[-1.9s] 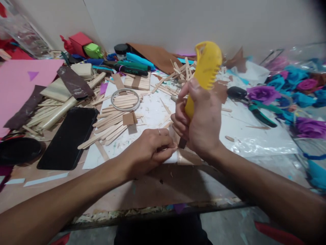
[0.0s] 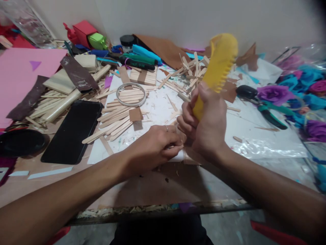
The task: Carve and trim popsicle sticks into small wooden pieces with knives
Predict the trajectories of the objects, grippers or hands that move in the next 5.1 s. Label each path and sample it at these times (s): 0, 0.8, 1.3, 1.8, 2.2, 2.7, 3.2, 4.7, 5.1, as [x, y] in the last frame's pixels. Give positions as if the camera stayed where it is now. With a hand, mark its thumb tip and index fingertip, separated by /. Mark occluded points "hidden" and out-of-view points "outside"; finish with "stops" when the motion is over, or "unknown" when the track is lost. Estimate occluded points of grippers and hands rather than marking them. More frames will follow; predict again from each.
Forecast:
yellow utility knife: [212, 80] [202, 81] [198, 90] [200, 77] [187, 101] [182, 97] stops
wooden popsicle stick: hidden hidden hidden [186, 143] [181, 139] [184, 126] [183, 123] stops
left hand: [181, 145]/[174, 155] [175, 145]/[173, 157] [179, 149]/[175, 157] [181, 144]/[178, 149] [180, 140]/[177, 144] [182, 126]/[177, 129] [179, 126]/[174, 130] [185, 126]/[174, 132] [183, 127]/[175, 134]
right hand: [214, 68]/[200, 103] [189, 85]/[189, 107] [188, 93]/[194, 111] [185, 93]/[196, 97] [194, 110]/[193, 110] [183, 129]/[184, 134] [177, 129]/[180, 130] [175, 126]/[182, 125] [176, 127]/[182, 125]

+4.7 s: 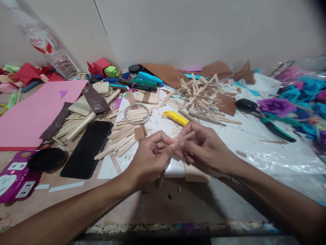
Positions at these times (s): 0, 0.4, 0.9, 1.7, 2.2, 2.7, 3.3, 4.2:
yellow utility knife: [178, 118] [178, 118] [178, 118] [178, 118] [178, 118] [181, 120] [203, 95] [204, 119]
wooden popsicle stick: [182, 140] [182, 139] [180, 144] [179, 146] [177, 144] [182, 150] [187, 150] [192, 164]
left hand: [184, 144]/[175, 149] [182, 145]/[175, 151] [178, 146]/[177, 149] [174, 148]/[176, 151] [176, 146]/[174, 150] [178, 148]/[179, 154] [182, 151]/[180, 154] [185, 168]/[187, 175]
right hand: [175, 144]/[181, 142] [176, 144]/[182, 142] [183, 142]/[184, 149] [185, 144]/[184, 151] [181, 148]/[183, 153] [186, 125]/[187, 125] [200, 111]/[203, 107] [222, 93]/[194, 118]

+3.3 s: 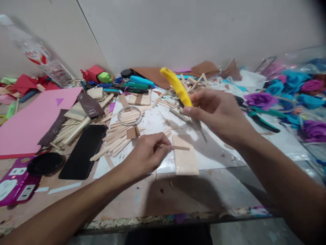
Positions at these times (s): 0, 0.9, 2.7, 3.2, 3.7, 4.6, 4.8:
yellow utility knife: [182, 95] [183, 117] [167, 114] [163, 112] [167, 114] [171, 123] [171, 123]
wooden popsicle stick: [176, 147] [181, 159] hidden hidden hidden [174, 144] [174, 144]
left hand: [172, 148]/[170, 151] [174, 163]/[176, 170] [174, 160]/[177, 163] [172, 162]/[176, 164] [174, 160]/[177, 163] [174, 145]/[173, 148] [173, 146]/[173, 150]
right hand: [181, 110]/[186, 106] [195, 93]/[176, 116] [175, 99]/[169, 119] [163, 107]/[167, 123] [169, 105]/[168, 122] [177, 142]/[179, 149] [177, 142]/[179, 149]

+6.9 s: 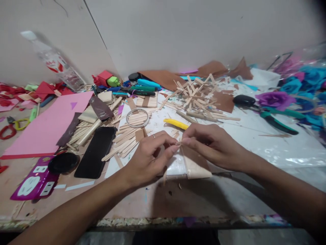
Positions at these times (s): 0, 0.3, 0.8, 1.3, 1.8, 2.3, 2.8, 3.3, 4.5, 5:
wooden popsicle stick: [179, 144] [180, 146] [179, 146] [178, 144] [178, 146] [177, 145] [174, 148] [174, 152] [175, 143] [183, 146]
left hand: [178, 149]/[179, 148] [180, 150]/[176, 158] [178, 148]/[177, 152] [178, 151]/[177, 152] [182, 153]/[176, 160] [175, 147]/[175, 153] [171, 151]/[172, 158] [171, 153]/[169, 163] [176, 149]/[179, 149] [179, 150]/[178, 151]
right hand: [183, 142]/[185, 146] [182, 145]/[185, 151] [182, 145]/[187, 152] [180, 141]/[182, 148] [180, 142]/[183, 148] [180, 144]/[182, 149] [179, 149]/[180, 152] [177, 153]/[178, 157] [177, 143]/[177, 150] [183, 129]/[186, 125]

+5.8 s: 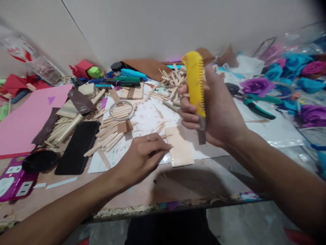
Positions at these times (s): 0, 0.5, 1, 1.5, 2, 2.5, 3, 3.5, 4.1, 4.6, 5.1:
yellow utility knife: [197, 92] [161, 102] [159, 100] [153, 104] [164, 106] [175, 108] [173, 111] stops
wooden popsicle stick: [172, 147] [172, 149] hidden hidden hidden [168, 144] [165, 141] [169, 145] [170, 153] [166, 146] [162, 136]
left hand: [168, 150]/[174, 149] [166, 151]/[171, 156] [166, 151]/[169, 159] [166, 152]/[168, 161] [168, 153]/[170, 158] [165, 146]/[167, 146] [163, 145]/[163, 144] [165, 148]/[164, 151] [168, 155]/[164, 155] [164, 151]/[168, 148] [158, 142]/[160, 143]
right hand: [199, 61]/[185, 92] [155, 82]/[162, 108] [153, 90]/[160, 112] [143, 100]/[155, 115] unknown

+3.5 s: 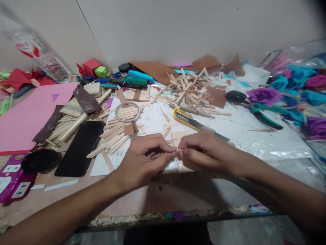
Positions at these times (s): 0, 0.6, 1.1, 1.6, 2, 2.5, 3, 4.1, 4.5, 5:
wooden popsicle stick: [179, 150] [182, 159] [177, 152] [172, 141] [169, 140] [172, 138] [174, 145] [172, 139] stops
left hand: [176, 153]/[174, 157] [180, 161]/[176, 161] [174, 157]/[179, 154] [167, 147]/[170, 147] [165, 142]/[167, 143] [173, 142]/[170, 145] [178, 146]/[174, 147] [171, 144]/[169, 136] [172, 144]/[168, 140] [170, 145]/[166, 142]
right hand: [184, 152]/[186, 162] [187, 155]/[189, 169] [180, 148]/[186, 160] [185, 138]/[187, 146] [181, 140]/[180, 141] [178, 133]/[176, 137] [174, 136]/[175, 142] [181, 134]/[177, 141] [181, 137]/[177, 142] [181, 139]/[177, 143]

